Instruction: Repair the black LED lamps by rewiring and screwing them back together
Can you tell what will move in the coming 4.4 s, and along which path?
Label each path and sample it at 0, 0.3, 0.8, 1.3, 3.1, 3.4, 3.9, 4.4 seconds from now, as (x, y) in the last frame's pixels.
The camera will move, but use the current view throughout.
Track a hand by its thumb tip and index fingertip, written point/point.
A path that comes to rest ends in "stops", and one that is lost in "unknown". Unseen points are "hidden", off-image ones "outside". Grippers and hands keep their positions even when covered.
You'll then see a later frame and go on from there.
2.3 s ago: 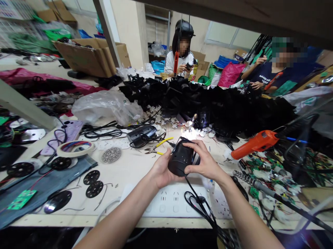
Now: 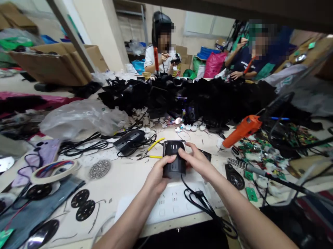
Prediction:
black LED lamp with cord: (174, 158) (177, 158) (177, 162) (220, 202) outside outside stops
left hand: (175, 157)/(177, 157) (178, 157)/(177, 153) (180, 160)/(176, 149) (220, 196)/(211, 169) outside/(242, 228) outside/(242, 229) outside/(243, 236) outside/(244, 239)
right hand: (182, 150)/(186, 144) (177, 149)/(181, 147) (181, 165)/(183, 152) (227, 229)/(246, 215) outside outside outside outside

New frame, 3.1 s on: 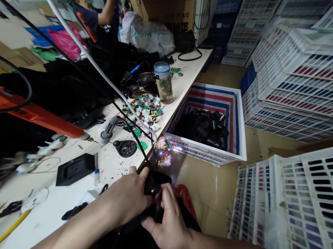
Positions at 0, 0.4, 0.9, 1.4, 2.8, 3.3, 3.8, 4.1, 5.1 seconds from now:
black LED lamp with cord: (148, 196) (151, 196) (151, 197) (150, 196) (150, 196) (150, 196) (136, 206) outside outside
right hand: (148, 220)/(151, 195) (148, 220)/(152, 194) (148, 220)/(152, 196) (149, 221)/(153, 195) (149, 223)/(151, 198) (147, 224)/(149, 198) outside/(144, 214) unknown

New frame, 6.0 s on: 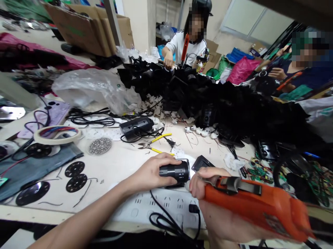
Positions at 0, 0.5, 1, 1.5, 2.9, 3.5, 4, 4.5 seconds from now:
black LED lamp with cord: (174, 173) (173, 172) (174, 171) (174, 174) (164, 169) (171, 171) (171, 170) (175, 176)
orange electric screwdriver: (255, 204) (228, 206) (229, 202) (245, 181) hidden (208, 213) (240, 174) (252, 160)
left hand: (177, 183)/(183, 164) (175, 183)/(181, 163) (175, 183)/(181, 163) (174, 184)/(178, 156) (175, 183)/(176, 162) (175, 173)/(177, 160) (174, 174)/(177, 162) (177, 179)/(178, 161)
right hand: (260, 207)/(205, 175) (200, 185)/(184, 184) (197, 190)/(177, 189) (245, 179)/(212, 164) unknown

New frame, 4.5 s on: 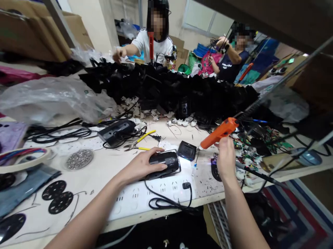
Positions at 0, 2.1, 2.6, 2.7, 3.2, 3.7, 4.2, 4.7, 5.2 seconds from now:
black LED lamp with cord: (117, 131) (117, 131) (116, 132) (119, 132) (108, 115) (146, 114) (169, 111) (169, 142) (161, 150)
orange electric screwdriver: (219, 133) (229, 130) stops
yellow-handled cutting pliers: (139, 143) (139, 143) (139, 143) (139, 143) (134, 156) stops
left hand: (166, 165)/(165, 152) (163, 181)/(159, 175) (115, 139)/(106, 122) (117, 143)/(113, 123) (94, 125)/(96, 112) (122, 121)/(127, 113) (128, 133)/(131, 133) (114, 135)/(123, 134) (112, 159)/(124, 153)

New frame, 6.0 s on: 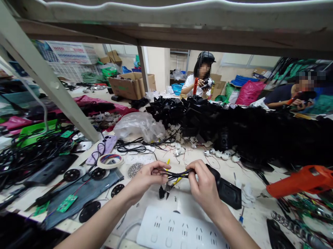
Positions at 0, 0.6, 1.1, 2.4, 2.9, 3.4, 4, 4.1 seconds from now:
black LED lamp with cord: (212, 177) (212, 177) (212, 177) (197, 194) (201, 190) stops
orange electric screwdriver: (299, 182) (299, 182) (299, 182) (299, 182) (299, 182) (299, 182) (293, 176) (293, 178)
left hand: (167, 181)/(169, 169) (174, 190)/(165, 192) (174, 192)/(176, 177) (171, 186)/(181, 175) (192, 204)/(196, 178) (191, 204)/(195, 179) (200, 202)/(199, 176) (202, 202)/(200, 176)
right hand: (195, 171)/(187, 172) (204, 176)/(197, 178) (202, 181)/(197, 174) (199, 214)/(200, 179) (212, 202)/(202, 174) (213, 196)/(210, 172) (267, 167)/(293, 165) (269, 169)/(288, 165)

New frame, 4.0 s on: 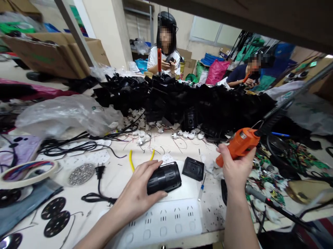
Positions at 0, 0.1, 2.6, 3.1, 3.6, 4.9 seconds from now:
orange electric screwdriver: (238, 146) (238, 148) hidden hidden hidden (228, 176)
left hand: (163, 189)/(162, 163) (164, 188)/(163, 163) outside outside/(13, 141) (67, 150)/(62, 145) (163, 193)/(157, 160)

